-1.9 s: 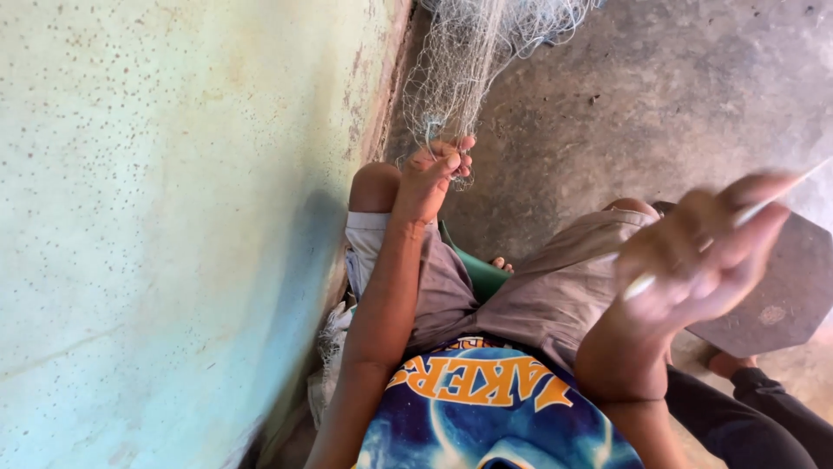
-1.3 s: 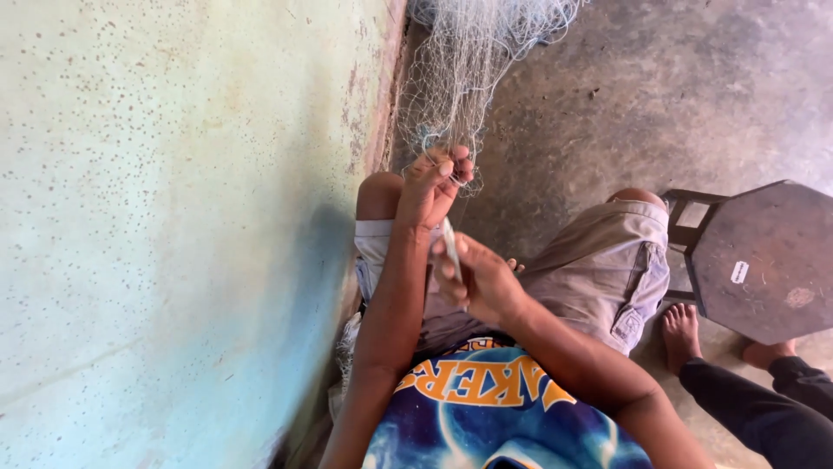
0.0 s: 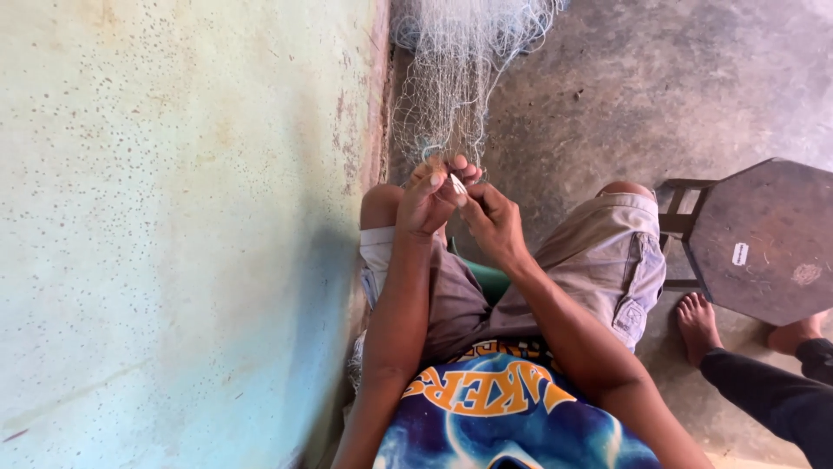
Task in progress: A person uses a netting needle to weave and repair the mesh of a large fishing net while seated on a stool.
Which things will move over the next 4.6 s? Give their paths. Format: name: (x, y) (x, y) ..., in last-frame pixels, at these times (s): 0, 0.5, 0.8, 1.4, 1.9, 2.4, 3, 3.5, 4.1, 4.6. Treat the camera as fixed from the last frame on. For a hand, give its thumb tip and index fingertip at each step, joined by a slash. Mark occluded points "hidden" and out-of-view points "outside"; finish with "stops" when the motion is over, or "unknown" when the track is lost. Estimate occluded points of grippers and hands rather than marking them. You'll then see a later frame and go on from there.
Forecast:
white netting needle: (461, 189) (510, 164) (639, 137) (653, 167) (650, 246) (644, 242) (695, 252) (709, 261) (687, 249) (683, 239)
white and blue fishing net: (456, 60) (445, 57) (437, 65) (425, 79) (421, 78) (437, 71) (538, 12) outside outside (529, 16)
left hand: (441, 174)/(444, 176) (441, 170)/(440, 175) (427, 166)/(428, 169) (421, 163)/(416, 171) (417, 163)/(413, 175) (413, 168)/(412, 177) (354, 171)/(349, 183) (376, 184)/(370, 194) (377, 180)/(369, 186) (394, 181)/(387, 188)
right hand: (460, 197)/(461, 199) (508, 159)/(499, 144) (643, 128)/(632, 125) (630, 179)/(624, 171) (629, 250)/(618, 247) (612, 250)/(608, 242) (711, 245)/(706, 225) (732, 254)/(727, 227) (716, 233)/(720, 207) (718, 225)/(700, 196)

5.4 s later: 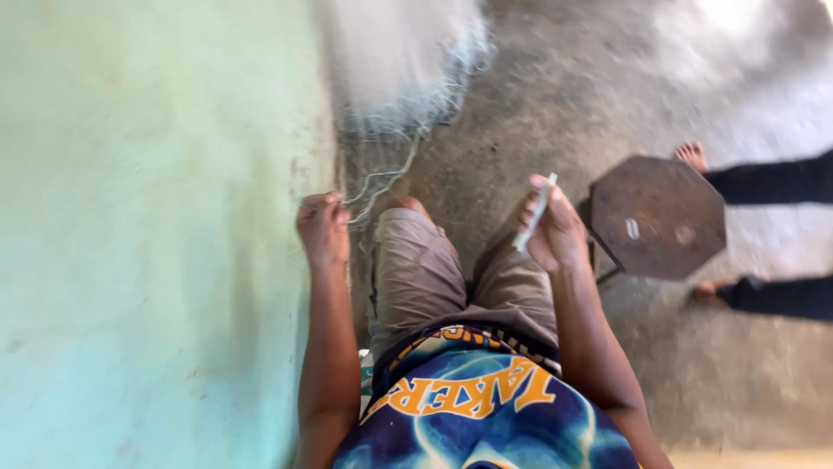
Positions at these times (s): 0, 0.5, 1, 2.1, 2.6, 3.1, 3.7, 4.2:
white netting needle: (535, 214) (529, 242) (617, 258) (599, 252) (536, 274) (243, 130) (346, 125) (406, 179)
white and blue fishing net: (404, 68) (369, 99) (356, 122) (353, 114) (352, 123) (345, 158) (339, 108) (363, 109)
left hand: (336, 196)/(331, 202) (333, 197)/(336, 203) (335, 197)/(335, 200) (352, 195)/(344, 201) (358, 192)/(344, 205) (378, 190)/(367, 201) (381, 183)/(371, 195) (389, 186)/(371, 196)
right hand: (552, 192)/(534, 182) (515, 248)/(510, 237) (630, 247)/(604, 236) (621, 221)/(597, 247) (524, 284)/(512, 273) (249, 119)/(262, 123) (352, 134)/(335, 128) (408, 179)/(411, 172)

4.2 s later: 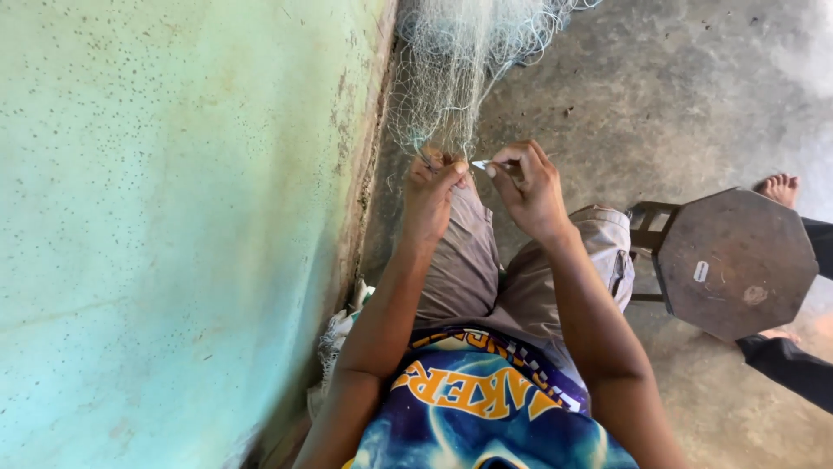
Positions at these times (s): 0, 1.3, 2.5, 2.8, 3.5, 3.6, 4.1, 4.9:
white netting needle: (491, 165) (460, 158) (488, 163) (476, 162) (466, 153) (470, 164) (563, 240) (515, 387)
white and blue fishing net: (466, 55) (490, 33) (482, 53) (474, 50) outside outside (473, 72) (466, 104)
left hand: (466, 167)/(440, 172) (461, 171)/(435, 171) (464, 171)/(438, 172) (469, 171)/(444, 170) (463, 162)/(451, 167) (465, 162)/(449, 166) (457, 158)/(436, 166) (459, 189)/(437, 192)
right hand: (493, 166)/(500, 159) (458, 159)/(468, 147) (493, 168)/(496, 158) (479, 162)/(482, 156) (453, 162)/(457, 141) (470, 161)/(466, 146) (538, 248)/(533, 240) (507, 387)/(497, 377)

